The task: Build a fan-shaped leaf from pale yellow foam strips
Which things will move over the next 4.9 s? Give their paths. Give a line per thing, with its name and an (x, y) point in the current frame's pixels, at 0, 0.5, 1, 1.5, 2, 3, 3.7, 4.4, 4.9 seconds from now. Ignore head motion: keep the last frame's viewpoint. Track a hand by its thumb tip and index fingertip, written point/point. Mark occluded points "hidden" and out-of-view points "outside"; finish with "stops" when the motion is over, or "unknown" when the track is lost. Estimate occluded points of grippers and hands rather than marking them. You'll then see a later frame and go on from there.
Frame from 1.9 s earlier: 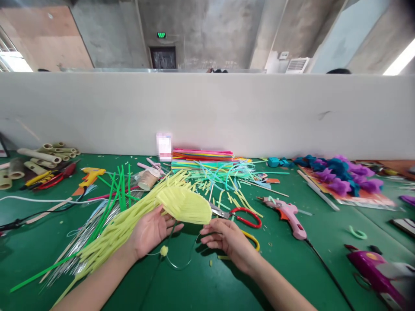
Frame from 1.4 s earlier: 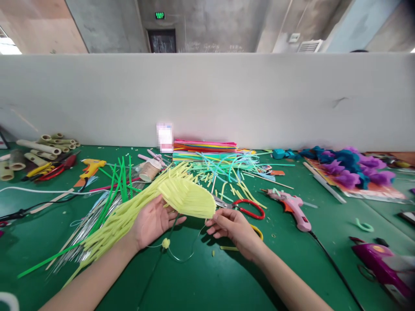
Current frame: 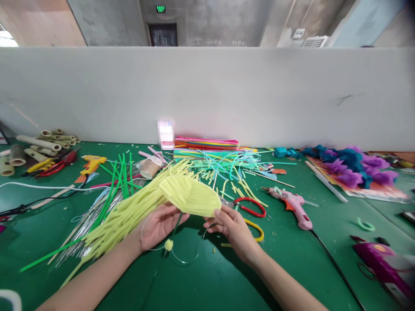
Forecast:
pale yellow fan-shaped leaf with wire stem: (190, 196) (190, 209) (188, 206) (187, 207) (186, 206) (183, 211) (184, 215) (186, 213) (185, 210)
left hand: (176, 207)/(182, 197) (193, 223)/(191, 227) (192, 220)/(191, 227) (189, 219)/(190, 222) (190, 219)/(189, 226) (192, 224)/(196, 217) (189, 220)/(195, 218) (187, 215)/(186, 236) (184, 212)/(184, 233)
right hand: (213, 209)/(208, 212) (202, 220)/(201, 216) (202, 223)/(197, 222) (198, 229)/(192, 223) (201, 224)/(196, 222) (203, 220)/(199, 222) (203, 218)/(196, 219) (202, 222)/(197, 221) (208, 213)/(197, 226)

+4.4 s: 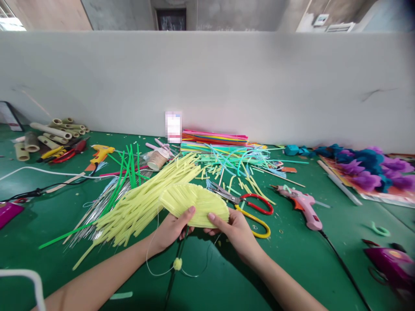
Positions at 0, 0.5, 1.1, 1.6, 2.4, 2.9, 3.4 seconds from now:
pale yellow fan-shaped leaf with wire stem: (194, 206) (193, 203) (191, 201) (189, 201) (190, 203) (186, 197) (192, 194)
left hand: (195, 207)/(192, 228) (192, 205)/(191, 225) (198, 213)/(192, 230) (199, 214)/(191, 232) (198, 210)/(192, 231) (194, 203)/(191, 227) (185, 196)/(189, 216)
right hand: (210, 215)/(204, 215) (216, 207)/(204, 219) (217, 208)/(198, 228) (226, 202)/(201, 221) (220, 205)/(201, 228) (219, 205)/(202, 225) (218, 205)/(204, 219)

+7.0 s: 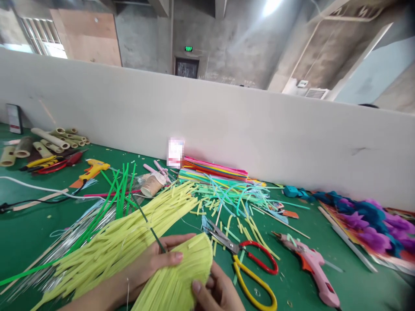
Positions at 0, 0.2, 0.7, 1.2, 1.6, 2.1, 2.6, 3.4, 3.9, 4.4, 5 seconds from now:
pale yellow fan-shaped leaf with wire stem: (176, 278) (170, 289) (174, 308) outside (171, 289) (170, 281) (170, 285) (170, 286) (170, 289) (169, 293) (168, 294)
scissors with red and yellow handles: (241, 257) (241, 257) (241, 257) (241, 257) (237, 252) (252, 254) (226, 262) (231, 257) (234, 253) (233, 255) (241, 256)
left hand: (184, 256)/(194, 238) (185, 260)/(196, 244) (191, 283)/(201, 258) (191, 278)/(200, 257) (185, 261)/(193, 233) (181, 252)/(189, 227) (181, 257)/(190, 227) (182, 258)/(190, 231) (181, 260)/(191, 233) (181, 263)/(192, 236) (181, 263)/(191, 238)

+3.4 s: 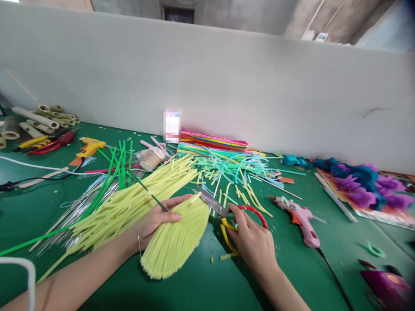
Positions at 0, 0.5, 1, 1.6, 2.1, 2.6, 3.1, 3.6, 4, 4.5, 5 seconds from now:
pale yellow fan-shaped leaf with wire stem: (175, 238) (174, 241) (174, 243) (173, 244) (171, 256) (171, 257) (169, 259) (168, 261) (167, 260) (167, 261) (165, 264)
scissors with red and yellow handles: (229, 216) (231, 212) (231, 214) (238, 215) (232, 218) stops
left hand: (184, 217)/(191, 197) (183, 219)/(191, 198) (183, 221)/(193, 201) (183, 221)/(192, 202) (185, 225)/(194, 213) (187, 228)/(196, 217) (188, 231)/(196, 219) (188, 229)/(194, 223) (187, 229)/(194, 223) (187, 232)/(194, 225) (187, 234)/(193, 228)
right hand: (233, 221)/(230, 207) (237, 213)/(232, 205) (226, 214)/(233, 211) (235, 214)/(243, 214) (207, 212)/(201, 218) (206, 221)/(204, 223) (206, 219)/(203, 221) (205, 225)/(203, 224) (205, 229)/(206, 228) (206, 233)/(208, 232) (205, 241)/(211, 239)

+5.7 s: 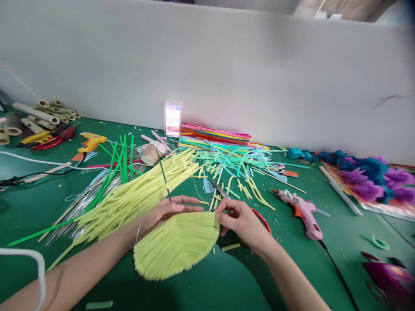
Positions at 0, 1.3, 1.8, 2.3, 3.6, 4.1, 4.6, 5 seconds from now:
pale yellow fan-shaped leaf with wire stem: (176, 245) (190, 203) (189, 212) (189, 216) (183, 211) (179, 203) (178, 204) (187, 227)
left hand: (185, 208)/(197, 202) (152, 179)/(181, 183) (189, 211)/(191, 197) (191, 216)/(193, 206) (192, 211)/(189, 198) (182, 203)/(183, 187) (184, 207)/(187, 193) (178, 219)/(188, 222)
right hand: (211, 219)/(216, 220) (226, 195)/(222, 198) (206, 211)/(205, 209) (203, 214)/(199, 214) (198, 214)/(200, 213) (206, 212)/(207, 206) (203, 214)/(203, 206) (236, 195)/(202, 202)

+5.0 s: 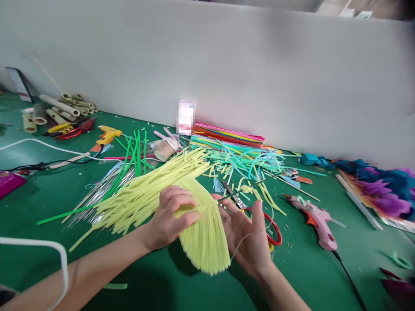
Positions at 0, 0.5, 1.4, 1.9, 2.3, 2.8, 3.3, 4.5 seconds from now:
pale yellow fan-shaped leaf with wire stem: (201, 223) (202, 213) (195, 220) stops
left hand: (192, 215)/(202, 218) (186, 194)/(185, 181) (194, 224)/(207, 212) (193, 222)/(206, 214) (195, 220)/(208, 214) (194, 220)/(206, 215) (197, 221)/(209, 211) (197, 218)/(210, 209)
right hand: (252, 196)/(216, 201) (224, 214)/(221, 202) (216, 224)/(215, 215) stops

